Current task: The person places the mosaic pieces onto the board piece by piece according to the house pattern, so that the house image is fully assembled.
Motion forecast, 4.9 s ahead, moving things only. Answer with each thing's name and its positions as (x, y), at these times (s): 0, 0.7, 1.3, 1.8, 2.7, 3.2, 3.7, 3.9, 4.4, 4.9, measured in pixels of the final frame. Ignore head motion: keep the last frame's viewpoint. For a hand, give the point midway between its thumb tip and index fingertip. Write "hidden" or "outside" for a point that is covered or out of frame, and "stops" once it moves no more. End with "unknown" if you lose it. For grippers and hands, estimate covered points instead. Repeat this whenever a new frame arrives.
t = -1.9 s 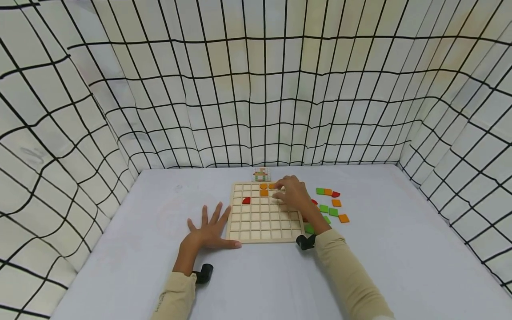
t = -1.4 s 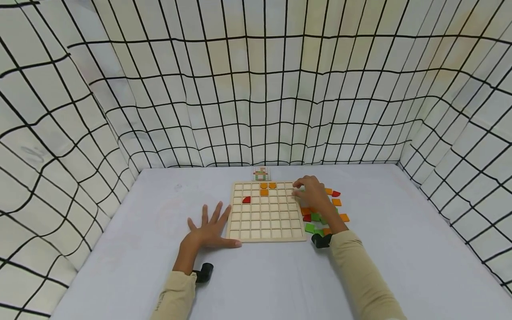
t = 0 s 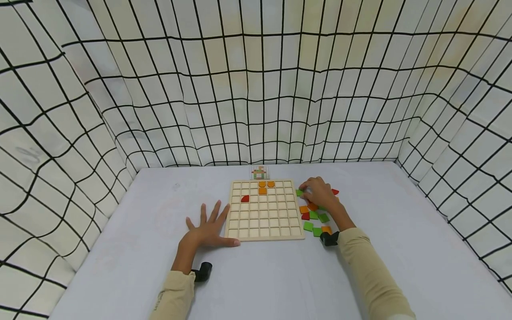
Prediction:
green square tile: (299, 193) (303, 192) (294, 192) (281, 193) (260, 197) (255, 196) stops
right hand: (290, 192) (293, 193) (284, 194) (271, 195) (252, 197) (246, 197) stops

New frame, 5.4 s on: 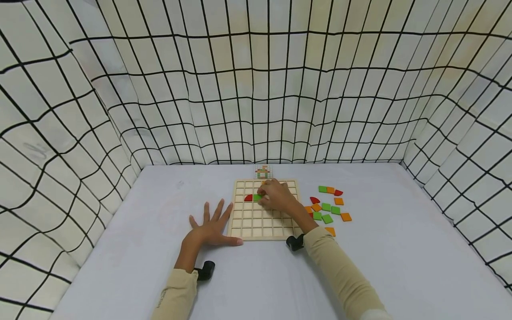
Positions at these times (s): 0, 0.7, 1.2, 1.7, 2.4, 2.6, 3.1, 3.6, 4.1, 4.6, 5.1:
green square tile: (322, 189) (322, 189) (322, 189) (322, 189) (323, 189) (322, 189) (321, 191) (322, 191) (321, 190) (316, 191) (307, 193)
right hand: (248, 198) (252, 197) (263, 192) (284, 191) (309, 189) (311, 189) (311, 191) (311, 192) (311, 191) (305, 191) (296, 193)

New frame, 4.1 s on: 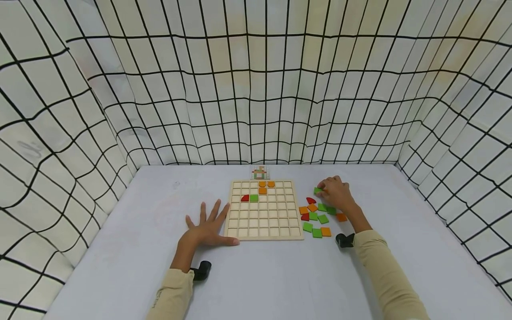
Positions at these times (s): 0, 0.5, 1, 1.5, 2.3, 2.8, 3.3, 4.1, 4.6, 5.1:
green square tile: (318, 190) (312, 192) (304, 194) (294, 196) (281, 197) (272, 197) (266, 197) stops
right hand: (307, 191) (301, 192) (292, 194) (283, 196) (269, 197) (260, 198) (255, 198) stops

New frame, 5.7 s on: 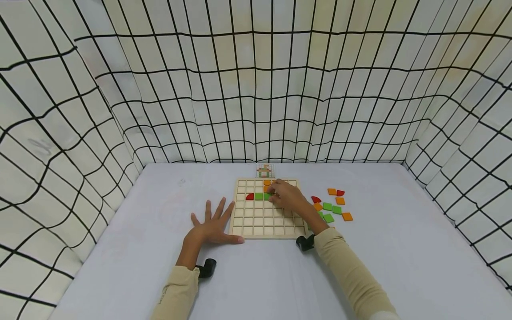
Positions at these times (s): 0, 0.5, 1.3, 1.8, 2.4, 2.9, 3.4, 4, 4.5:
right hand: (258, 196) (260, 195) (282, 191) (296, 193) (302, 199) stops

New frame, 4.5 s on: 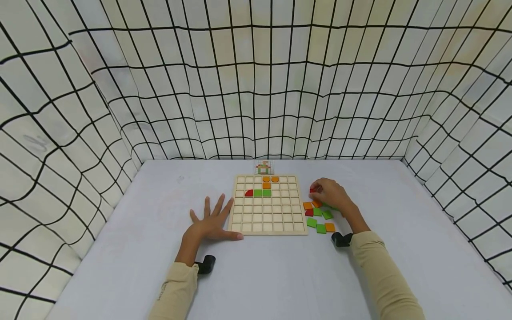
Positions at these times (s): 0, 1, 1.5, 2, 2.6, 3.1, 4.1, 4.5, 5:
red quarter-circle tile: (313, 190) (300, 190) (287, 190) (280, 190) (276, 190) stops
right hand: (300, 192) (286, 192) (273, 192) (266, 192) stops

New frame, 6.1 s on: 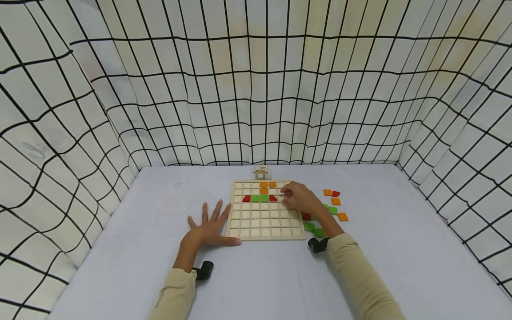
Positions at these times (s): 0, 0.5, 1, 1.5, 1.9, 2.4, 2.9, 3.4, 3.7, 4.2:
right hand: (271, 196) (278, 197) (287, 198) (304, 197) (317, 195) (325, 191) (325, 195) (330, 196) (327, 195) (323, 196)

